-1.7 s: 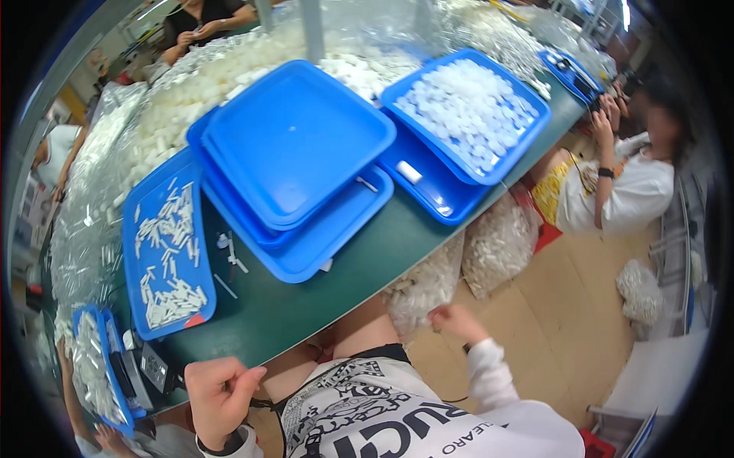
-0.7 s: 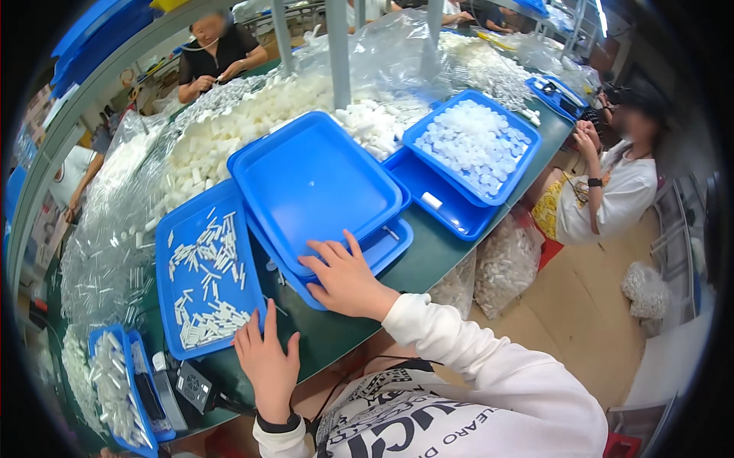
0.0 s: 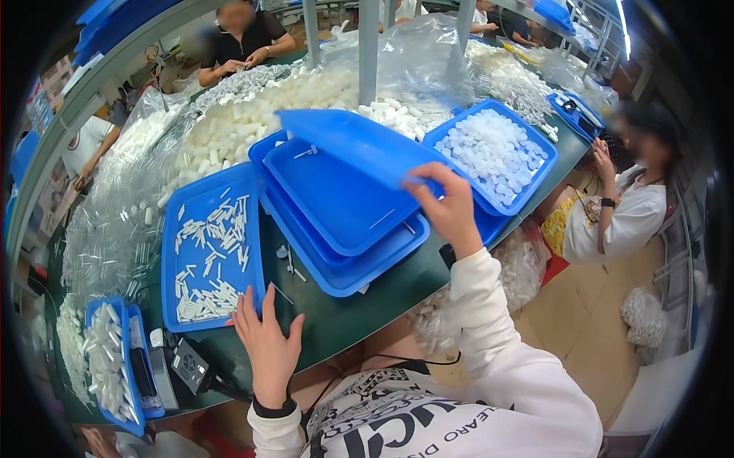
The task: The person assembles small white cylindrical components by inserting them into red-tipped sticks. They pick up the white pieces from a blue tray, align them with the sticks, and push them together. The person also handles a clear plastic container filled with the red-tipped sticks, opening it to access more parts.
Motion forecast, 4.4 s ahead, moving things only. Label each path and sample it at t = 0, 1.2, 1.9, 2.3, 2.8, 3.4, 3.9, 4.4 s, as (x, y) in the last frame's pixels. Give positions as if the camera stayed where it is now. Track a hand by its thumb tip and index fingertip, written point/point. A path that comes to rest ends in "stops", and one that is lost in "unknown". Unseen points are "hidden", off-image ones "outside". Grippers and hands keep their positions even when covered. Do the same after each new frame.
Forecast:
empty blue tray: (361, 147) (277, 256) (346, 174) stops
left hand: (295, 320)/(269, 288) (247, 327)/(257, 303) (327, 308)/(326, 272) (344, 349)/(320, 305) (359, 345)/(315, 303) (333, 331)/(305, 304) (349, 338)/(316, 305) (346, 339)/(316, 310)
right hand: (405, 188)/(409, 181) (335, 362)/(322, 358) (351, 254)/(349, 242) (504, 179)/(510, 166) (580, 224)/(585, 220) outside outside (455, 32)/(457, 27)

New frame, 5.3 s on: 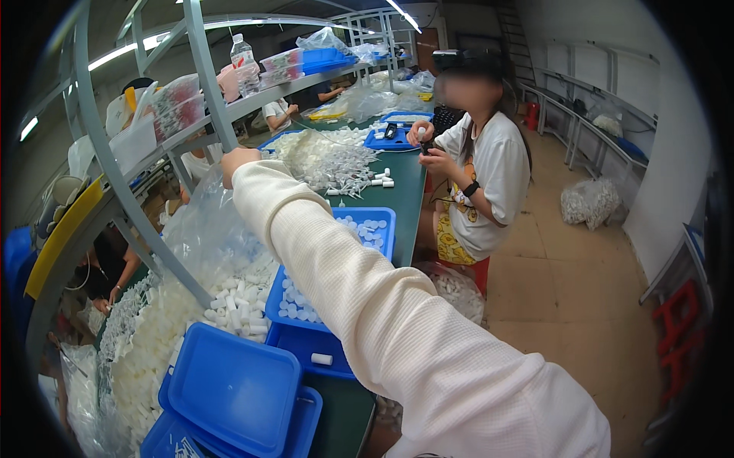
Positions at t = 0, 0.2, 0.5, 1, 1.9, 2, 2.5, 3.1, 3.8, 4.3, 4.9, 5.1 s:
clear container of red-tipped sticks: (175, 97) (175, 97) (175, 97) (175, 97) (173, 93) (172, 94) (169, 92) (170, 93) (179, 84) (250, 114) (257, 296) (239, 332)
clear container of red-tipped sticks: (182, 118) (182, 118) (182, 118) (182, 118) (177, 119) (176, 120) (175, 123) (178, 120) (178, 113) (260, 150) (279, 321) (260, 349)
right hand: (236, 176)/(235, 169) (236, 174)/(235, 169) (218, 141)/(226, 130) (199, 106)/(215, 85) (177, 114)/(200, 82) (176, 112)/(202, 77) (170, 113)/(202, 67) (176, 111)/(190, 59) (187, 96)/(214, 48) (287, 125)/(315, 69) (331, 286)/(351, 197) (310, 325)/(316, 233)

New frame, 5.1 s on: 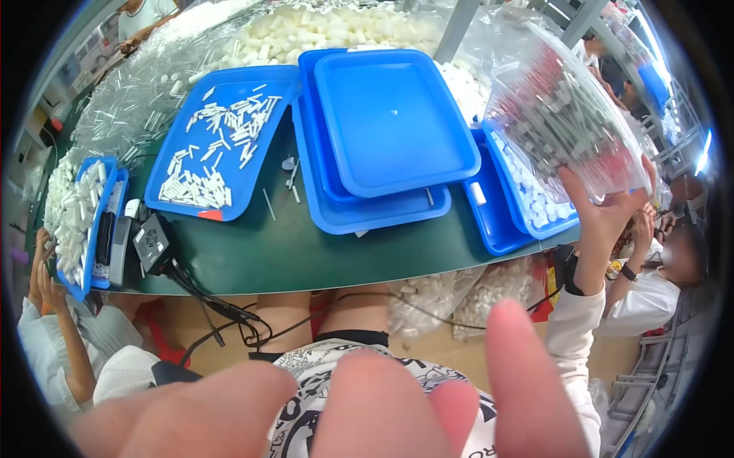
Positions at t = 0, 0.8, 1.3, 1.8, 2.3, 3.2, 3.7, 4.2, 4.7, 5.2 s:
blue tray of white cylinders: (220, 137) (220, 137) (220, 137) (220, 137) (220, 137) (208, 128) (116, 154) (86, 170) (140, 156) (239, 131)
clear container of red-tipped sticks: (583, 105) (437, 86) (399, 109) (412, 102) (414, 102) (372, 144) (226, 126) (200, 133) (196, 126) (192, 120)
clear container of red-tipped sticks: (545, 128) (410, 128) (374, 143) (373, 136) (375, 132) (315, 176) (205, 170) (188, 173) (190, 163) (192, 153)
clear lid with white label: hidden hidden hidden (415, 86) (420, 88) (375, 125) (227, 102) (196, 124) (191, 118) (188, 114)
left hand: (356, 370)/(405, 278) (270, 373)/(267, 323) (282, 398)/(272, 365) (199, 391)/(182, 350) (202, 198)/(220, 197) (191, 185)/(196, 187) (88, 237)/(99, 239) (76, 268)/(88, 262) (107, 253)/(121, 251) (201, 236)/(214, 231)
right hand: (567, 171)/(641, 153) (454, 165)/(538, 105) (417, 157)/(490, 111) (410, 166)/(485, 126) (409, 175)/(493, 144) (365, 243)/(481, 197) (243, 204)/(317, 126) (222, 192)/(242, 127) (223, 157)/(238, 102) (307, 189)/(312, 174)

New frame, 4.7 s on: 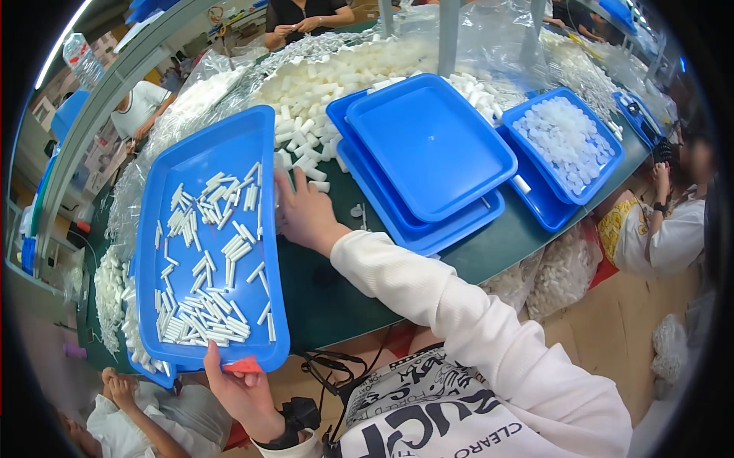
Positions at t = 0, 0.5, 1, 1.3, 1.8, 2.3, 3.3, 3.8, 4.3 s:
empty blue tray: (431, 143) (431, 143) (431, 143) (431, 143) (458, 198) (454, 179) (466, 178) stops
blue tray of white cylinders: (210, 246) (315, 201) (430, 138) (424, 133) (416, 132) (409, 112) (408, 122) stops
dark blue tray with a few parts: (361, 155) hidden hidden hidden (381, 174) (388, 158) (398, 179) (405, 193) (405, 193)
light blue tray: (436, 232) (436, 232) (436, 232) (436, 232) (449, 227) (458, 209) (433, 220) (416, 228) (416, 228)
clear container of red-tipped sticks: (254, 204) (246, 199) (239, 195) (239, 195) (239, 195) (239, 195) (233, 167) (356, 316) (350, 287)
clear container of red-tipped sticks: (261, 238) (260, 228) (258, 219) stops
clear lid with white label: (248, 198) (241, 195) (234, 191) (234, 191) (234, 191) (234, 191) (231, 162) (358, 314) (347, 283)
small black plastic piece: hidden hidden (321, 275) (321, 275) (321, 275) (321, 275) (316, 267) (249, 264) (249, 264)
left hand: (203, 344)/(217, 338) (308, 302)/(317, 294) (374, 218)/(349, 196) (404, 228)/(377, 199) (448, 245)/(388, 186) (444, 207)/(391, 156) (335, 282)/(329, 272) (292, 301)/(286, 276) (348, 345)/(283, 306)
right hand: (283, 224)/(281, 170) (398, 232)/(387, 217) (498, 134)/(492, 141) (487, 121)/(493, 113) (483, 121)/(481, 105) (471, 99)/(469, 80) (261, 206)/(237, 133) (399, 348)/(359, 279) (319, 312)/(304, 287)

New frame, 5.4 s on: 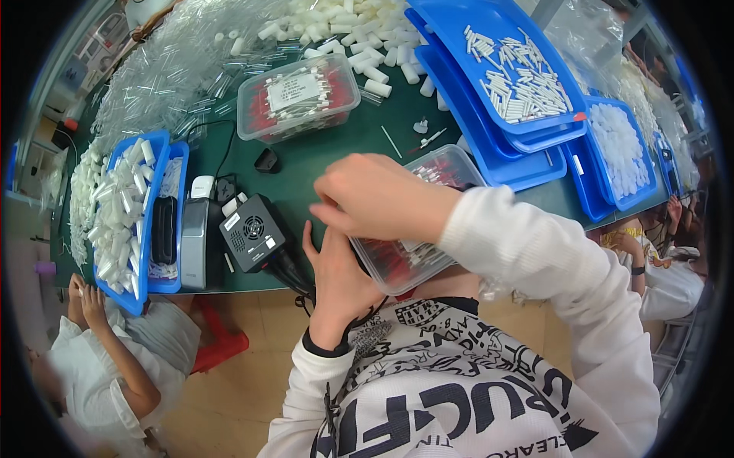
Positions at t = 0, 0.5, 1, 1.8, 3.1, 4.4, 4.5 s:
clear container of red-tipped sticks: (415, 223) (418, 221) (420, 221) (411, 209) (409, 218) (405, 202) (403, 201)
clear lid with white label: (415, 218) (418, 216) (420, 216) (554, 186) (544, 206) stops
left hand: (407, 268)/(364, 206) (408, 266)/(366, 208) (403, 263)/(365, 210) (400, 273)/(351, 194) (385, 218)/(394, 191) (381, 206)/(383, 189) (377, 203)/(380, 187)
right hand: (321, 209)/(343, 205) (295, 184)/(331, 194) (297, 193)/(335, 196) (658, 113)/(622, 126) (425, 196)/(419, 182) (461, 239)/(464, 231) (459, 236)/(461, 229)

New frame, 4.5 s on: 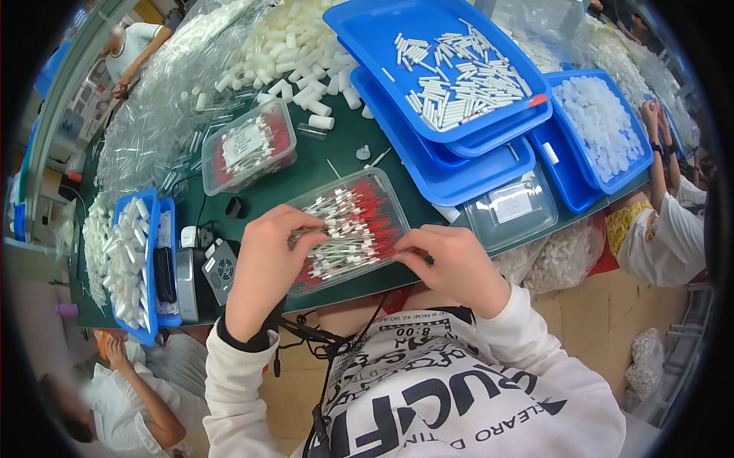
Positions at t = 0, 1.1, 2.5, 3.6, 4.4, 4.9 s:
clear container of red-tipped sticks: (342, 232) (321, 213) (302, 195) stops
red-tipped stick with white cap: hidden (311, 214) (457, 241) (479, 262) (479, 260) (472, 264)
left hand: (319, 238)/(319, 223) (309, 221)/(304, 208) (436, 250)/(438, 239) (457, 272)/(461, 260) (473, 264)/(473, 255) (459, 270)/(462, 262)
right hand: (404, 257)/(406, 250) (378, 250)/(383, 237) (472, 247)/(467, 237) (503, 253)/(504, 230) (491, 257)/(486, 253) (487, 258)/(482, 252)

